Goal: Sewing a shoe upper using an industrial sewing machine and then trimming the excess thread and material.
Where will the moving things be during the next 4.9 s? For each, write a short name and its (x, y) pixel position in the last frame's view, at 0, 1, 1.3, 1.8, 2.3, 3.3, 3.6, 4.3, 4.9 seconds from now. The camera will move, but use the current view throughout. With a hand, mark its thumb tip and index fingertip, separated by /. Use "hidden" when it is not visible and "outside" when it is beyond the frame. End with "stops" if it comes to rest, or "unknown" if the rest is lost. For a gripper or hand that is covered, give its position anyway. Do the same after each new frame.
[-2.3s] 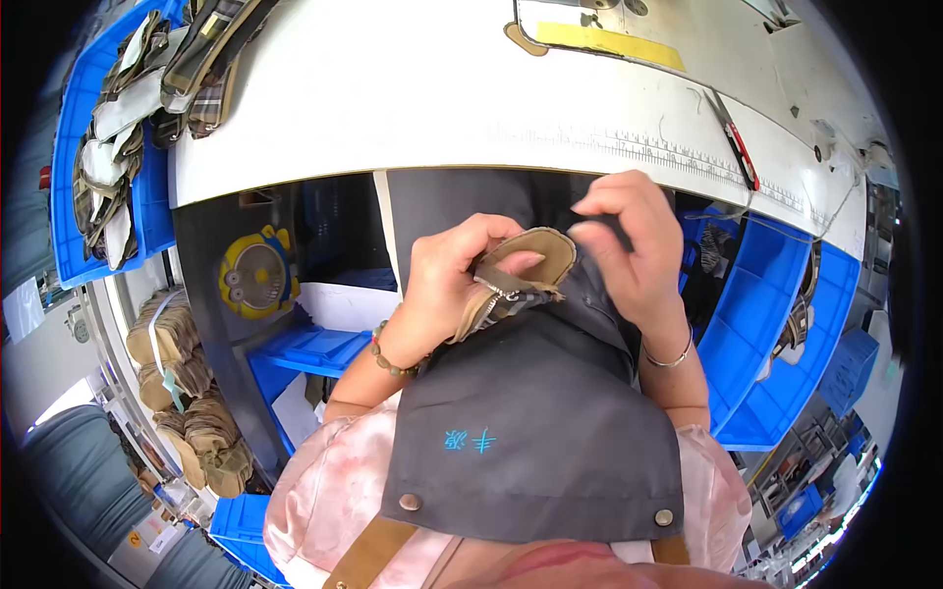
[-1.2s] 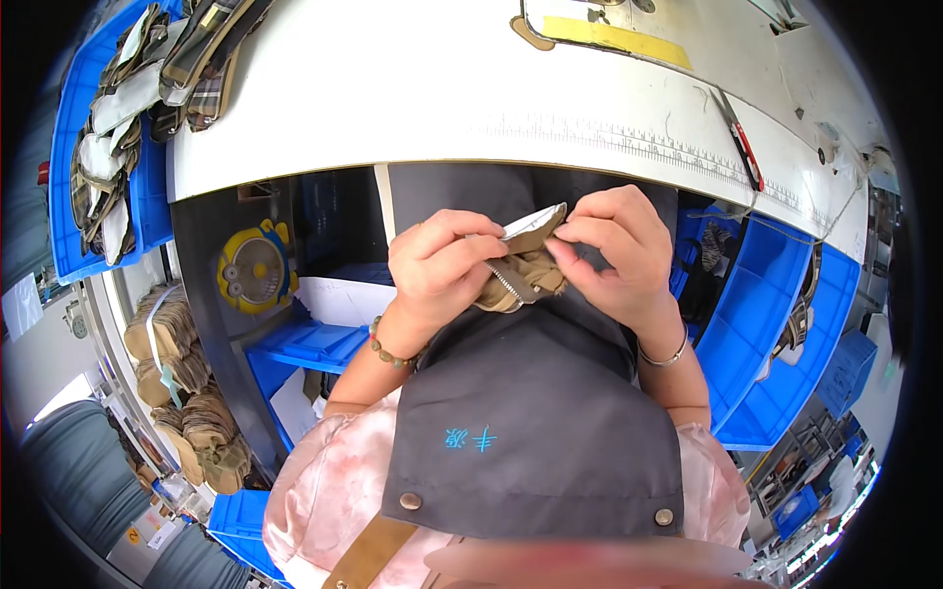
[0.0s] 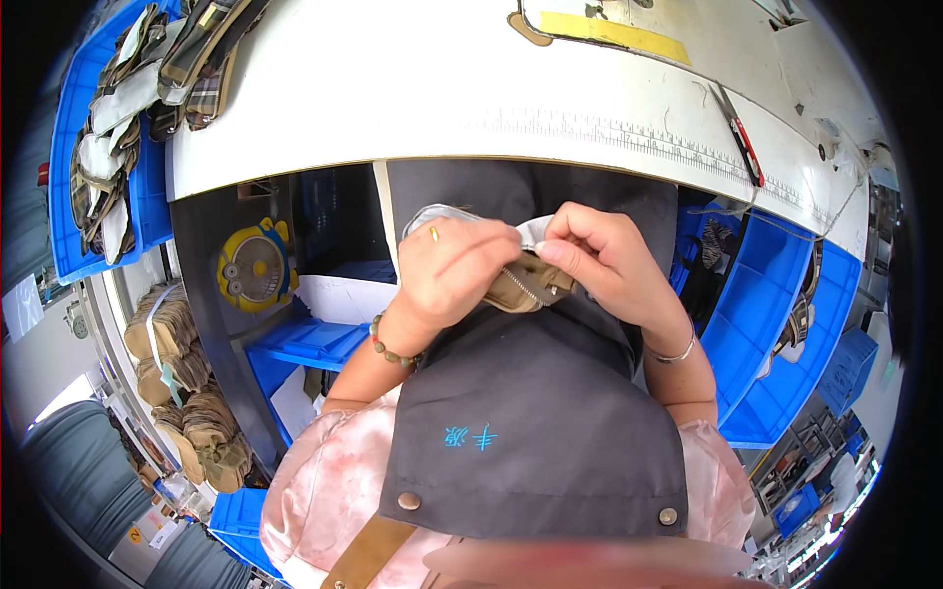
plaid fabric piece with zipper and white lining: (519, 265) (515, 219) (533, 217) (532, 238) (540, 233) (529, 241) (527, 245) (527, 240) (526, 232)
red and black thread snips: (740, 137) (740, 137) (740, 137) (740, 137) (740, 137) (594, 219) (569, 230) (586, 218) (599, 244)
left hand: (496, 245)/(508, 243) (446, 227)/(444, 210) (539, 284)/(519, 242) (485, 259)/(477, 254) (505, 239)/(508, 230) (497, 232)/(521, 211) (500, 233)/(524, 212) (500, 232)/(522, 212) (497, 237)/(511, 210)
right hand: (550, 243)/(557, 255) (576, 232)/(578, 254) (518, 268)/(497, 283) (616, 198)/(598, 215) (619, 203)/(596, 216) (574, 232)/(578, 197) (562, 245)/(564, 211) (571, 226)/(576, 205) (549, 254)/(554, 253)

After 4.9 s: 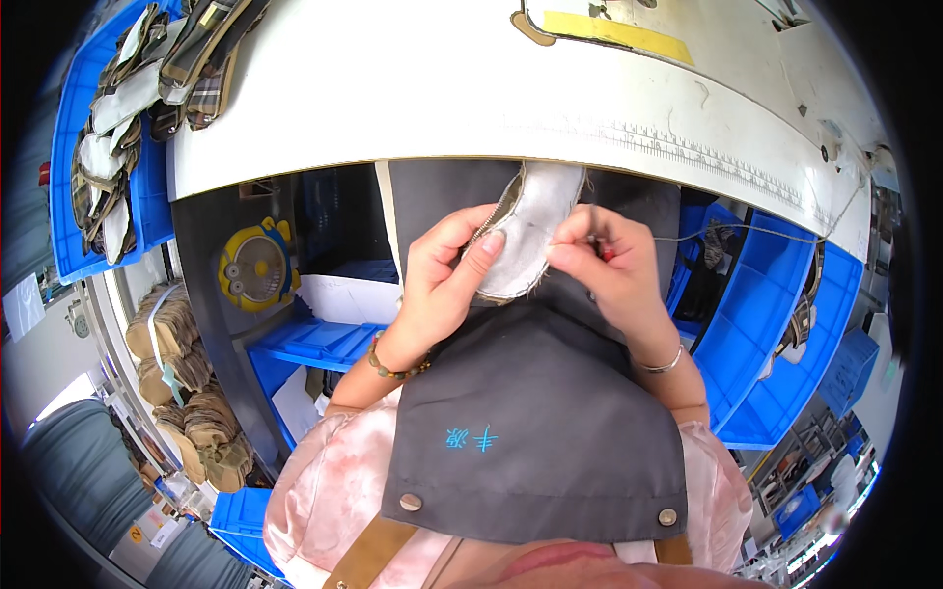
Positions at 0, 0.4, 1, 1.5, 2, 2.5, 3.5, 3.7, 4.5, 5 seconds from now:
plaid fabric piece with zipper and white lining: (528, 233) (517, 227) (508, 232) (512, 231) (496, 224) (497, 221) (496, 222) (494, 221) (509, 227) (512, 224)
red and black thread snips: (601, 244) (651, 216) (575, 271) (578, 265) (582, 257) (577, 262) (568, 258) (572, 250) (607, 256) (569, 279)
left hand: (498, 237)/(513, 210) (483, 233)/(496, 207) (483, 251)/(478, 224) (486, 244)/(483, 217) (493, 247)/(488, 227) (499, 248)/(497, 231) (486, 246)/(478, 226) (487, 241)/(478, 220) (488, 233)/(485, 217) (492, 230)/(491, 213)
right hand: (550, 254)/(556, 253) (621, 210)/(638, 210) (557, 275)/(573, 270) (548, 275)/(553, 261) (568, 260)/(579, 242) (556, 267)/(572, 264) (552, 255)/(562, 255) (556, 265)/(558, 259) (567, 265)/(578, 252) (541, 286)/(552, 280)

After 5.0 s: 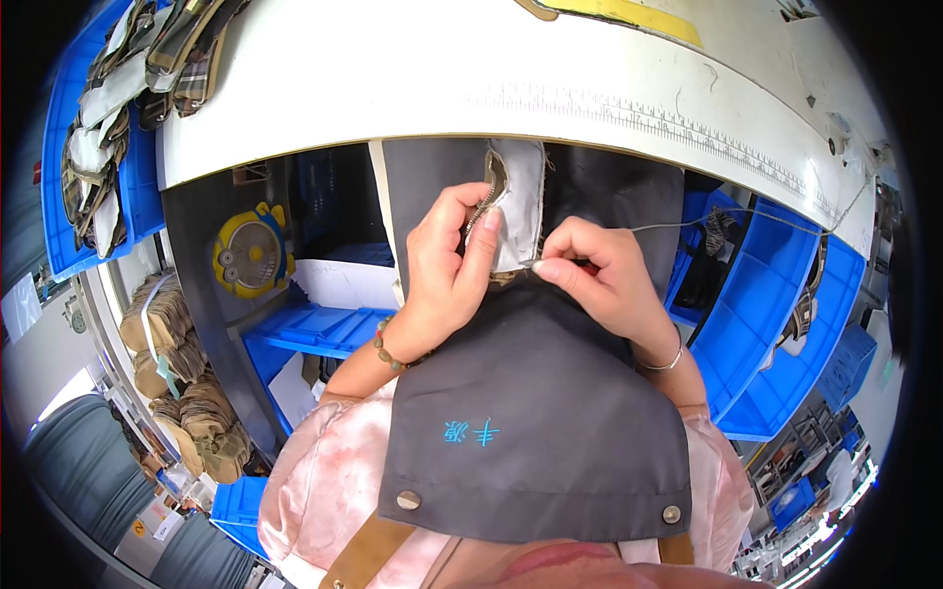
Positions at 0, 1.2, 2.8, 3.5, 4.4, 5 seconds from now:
plaid fabric piece with zipper and white lining: (513, 206) (540, 220) (528, 251) (548, 242) (552, 244) (551, 229)
red and black thread snips: (572, 265) (743, 124) stops
left hand: (492, 212)/(490, 194) (493, 210)/(488, 174) (482, 200)/(492, 221) (513, 212)/(514, 195) (519, 230)/(526, 224) (532, 228)/(527, 219)
right hand: (543, 272)/(554, 265) (591, 200)/(604, 208) (567, 234)/(562, 240) (557, 228)/(555, 223) (594, 202)/(580, 194) (578, 237)/(593, 211)

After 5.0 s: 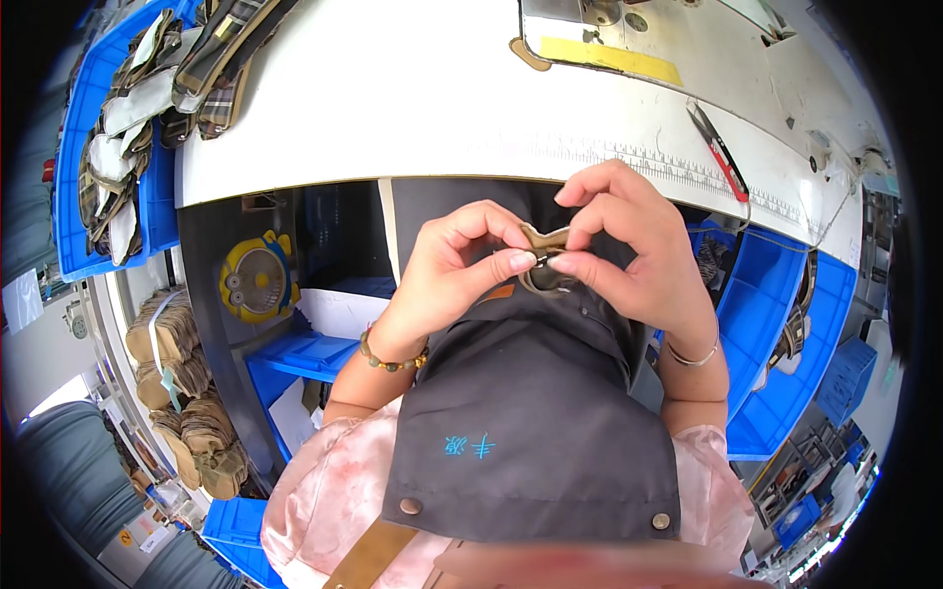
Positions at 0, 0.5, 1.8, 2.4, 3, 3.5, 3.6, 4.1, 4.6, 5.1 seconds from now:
plaid fabric piece with zipper and white lining: (544, 259) (526, 264) (521, 246) (527, 256) (526, 263) (526, 270) (526, 270) (525, 277) (448, 238) (479, 42)
left hand: (527, 259)/(522, 251) (513, 238)/(509, 236) (525, 266)/(529, 247) (517, 257)/(514, 244) (518, 262)/(513, 248) (521, 263)/(510, 255) (520, 262)/(510, 255) (519, 260)/(509, 247) (437, 195)/(420, 161) (542, 39)/(554, 24)
right hand: (568, 266)/(581, 242) (563, 284)/(564, 274) (547, 260)/(558, 257) (554, 262)/(561, 264) (554, 265)/(562, 270) (553, 266)/(567, 275) (552, 266)/(565, 274) (552, 265)/(563, 258) (504, 229)/(495, 224) (562, 86)/(548, 61)

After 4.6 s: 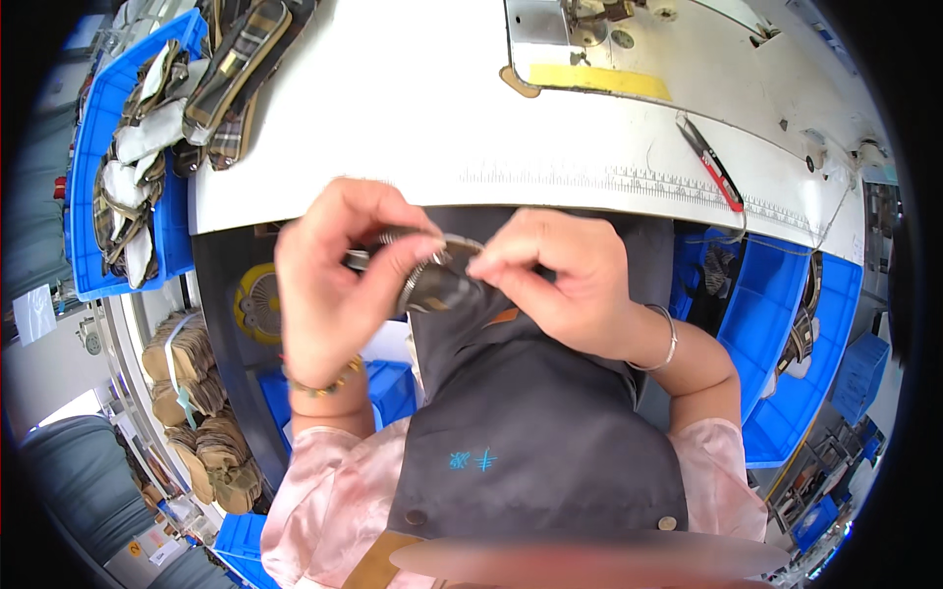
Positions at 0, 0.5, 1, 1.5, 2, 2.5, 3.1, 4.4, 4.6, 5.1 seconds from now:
plaid fabric piece with zipper and white lining: (439, 274) (461, 75) (469, 77) (474, 77) (477, 76) (481, 80) (480, 82) (475, 92) stops
left hand: (427, 232)/(409, 202) (522, 65)/(533, 48) (530, 54)/(521, 37) (530, 53)/(515, 39) (539, 54)/(520, 43) (535, 60)/(524, 51) (537, 52)/(523, 54) (539, 62)/(538, 66) stops
right hand: (493, 261)/(482, 259) (544, 113)/(528, 89) (563, 99)/(558, 86) (565, 110)/(549, 85) (571, 104)/(555, 81) (569, 109)/(553, 82) (557, 91)/(566, 89) (555, 92)/(569, 113) (554, 95)/(576, 117) (564, 90)/(572, 107)

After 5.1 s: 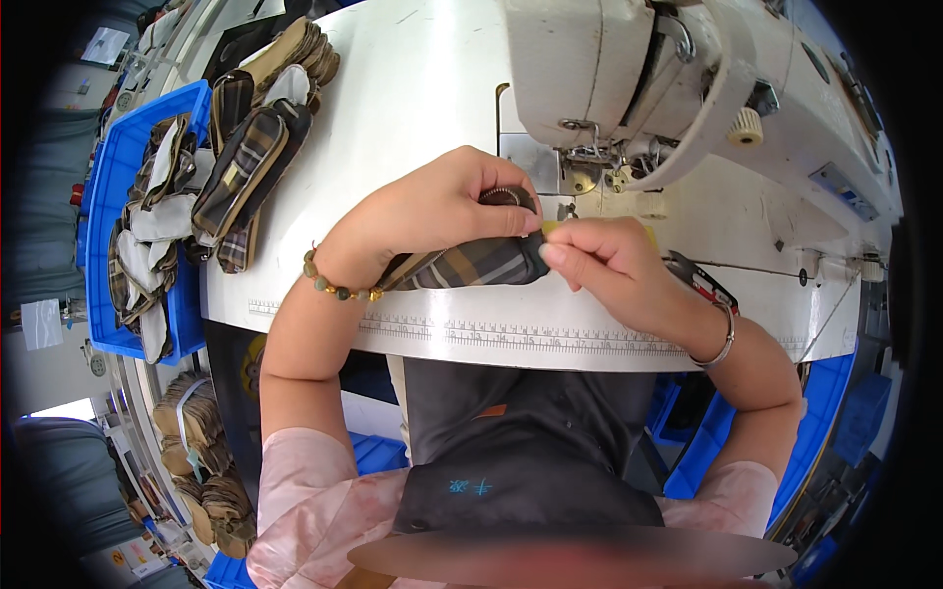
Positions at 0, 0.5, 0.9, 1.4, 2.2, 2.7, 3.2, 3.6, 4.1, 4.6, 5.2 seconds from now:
plaid fabric piece with zipper and white lining: (466, 258) (467, 255) (484, 228) (485, 221) (484, 219) (490, 176) (490, 171) (491, 168) (497, 165) (472, 161) (473, 174)
left hand: (534, 227)/(530, 225) (533, 229)/(531, 229) (541, 197)/(539, 189) (529, 181)/(531, 172) (531, 175)/(528, 166) (561, 141)/(570, 114) (560, 125)/(568, 98) (556, 128)/(556, 102) (549, 125)/(542, 101) (452, 159)/(445, 151) (538, 188)/(551, 171)
right hand: (552, 253)/(559, 267) (568, 261)/(545, 250) (568, 244)/(558, 225) (568, 249)/(555, 220) (574, 242)/(562, 216) (596, 209)/(576, 177) (598, 206)/(579, 174) (594, 205)/(575, 173) (594, 201)/(576, 174) (589, 197)/(574, 170) (590, 191)/(583, 179)

